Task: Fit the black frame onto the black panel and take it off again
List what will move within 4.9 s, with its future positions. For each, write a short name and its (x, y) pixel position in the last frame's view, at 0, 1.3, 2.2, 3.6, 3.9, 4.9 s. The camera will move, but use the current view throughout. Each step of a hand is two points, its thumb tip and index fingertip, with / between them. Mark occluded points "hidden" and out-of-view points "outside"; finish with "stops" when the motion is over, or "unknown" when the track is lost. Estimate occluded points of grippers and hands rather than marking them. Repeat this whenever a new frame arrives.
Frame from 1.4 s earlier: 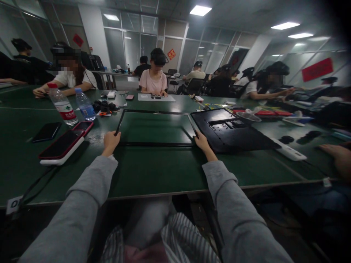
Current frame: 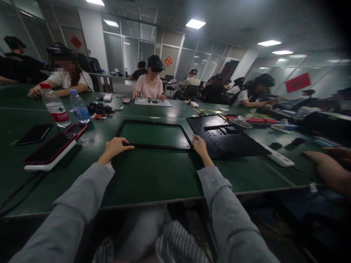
black rectangular bezel frame: (154, 134) (157, 111) (166, 129) (161, 133) (157, 131) (159, 135)
black plastic back panel: (224, 136) (176, 130) (166, 130) (161, 133) (157, 132) (159, 136)
left hand: (135, 147)/(129, 145) (129, 135)/(123, 135) (140, 141)/(139, 139) (122, 135)/(121, 133) stops
right hand: (194, 141)/(192, 135) (199, 139)/(202, 131) (204, 142)/(204, 136) (197, 142)/(197, 136) (197, 143)/(197, 137) (195, 139)/(195, 134)

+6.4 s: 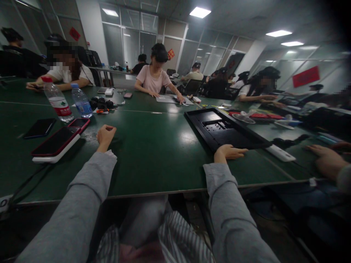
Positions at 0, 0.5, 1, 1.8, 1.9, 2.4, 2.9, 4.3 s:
black rectangular bezel frame: (224, 129) (223, 108) (177, 111) (155, 130) (155, 130) (157, 132) (159, 131) (157, 101)
left hand: (114, 128)/(113, 129) (114, 128)/(113, 129) (118, 124)/(113, 124) (119, 131)/(117, 131) (119, 132)/(118, 132) (124, 132)/(121, 132) unknown
right hand: (233, 147)/(250, 149) (223, 132)/(236, 125) (208, 129)/(215, 119) (192, 136)/(191, 131) (192, 138)/(191, 132) (193, 138)/(193, 134) (197, 137)/(196, 134) unknown

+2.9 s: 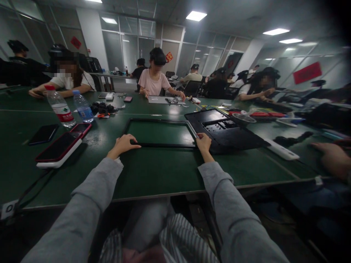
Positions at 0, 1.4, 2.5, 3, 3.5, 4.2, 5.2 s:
black rectangular bezel frame: (160, 133) (156, 104) (164, 128) (164, 128) (159, 129) (158, 129) (156, 131)
black plastic back panel: (223, 130) hidden (164, 129) (164, 129) (159, 130) (158, 130) (156, 132)

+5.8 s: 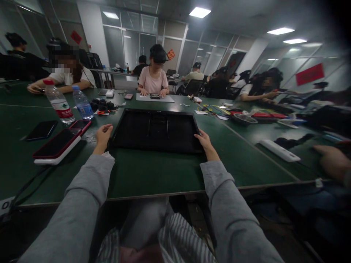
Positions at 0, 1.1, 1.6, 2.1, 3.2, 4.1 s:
black rectangular bezel frame: (157, 130) hidden (217, 111) (164, 113) (153, 130) (152, 132)
black plastic back panel: (157, 131) hidden (228, 132) stops
left hand: (113, 127)/(112, 126) (114, 128)/(111, 129) (114, 129)/(110, 129) (117, 123)/(111, 123) (117, 134)/(116, 134) (115, 134)/(113, 133)

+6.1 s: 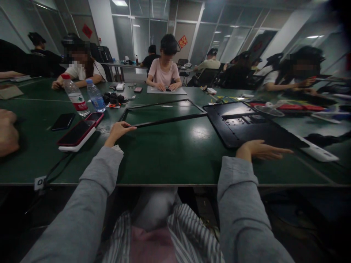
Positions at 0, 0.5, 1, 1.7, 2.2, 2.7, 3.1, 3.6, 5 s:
black rectangular bezel frame: (163, 113) (165, 105) (167, 96) (168, 117) (169, 120) (168, 120) (168, 121) (163, 120) (164, 122)
black plastic back panel: (248, 125) (210, 121) (183, 118) (168, 121) (169, 122) (168, 121) (168, 122) (163, 121) (164, 123)

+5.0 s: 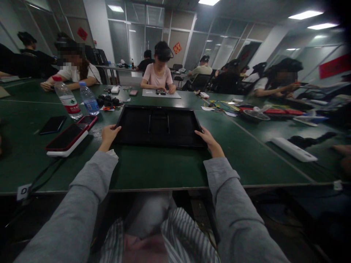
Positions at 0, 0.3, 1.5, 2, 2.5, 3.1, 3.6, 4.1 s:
black rectangular bezel frame: (159, 126) (158, 125) hidden (234, 126) (207, 118) (176, 108) (156, 121) (155, 127)
black plastic back panel: (159, 126) (158, 126) hidden (234, 127) stops
left hand: (120, 128)/(117, 126) (121, 127)/(117, 125) (119, 126)/(118, 127) (118, 126)/(116, 127) (117, 126)/(115, 127) (122, 123)/(113, 117) (121, 124)/(119, 127) (119, 129)/(118, 131)

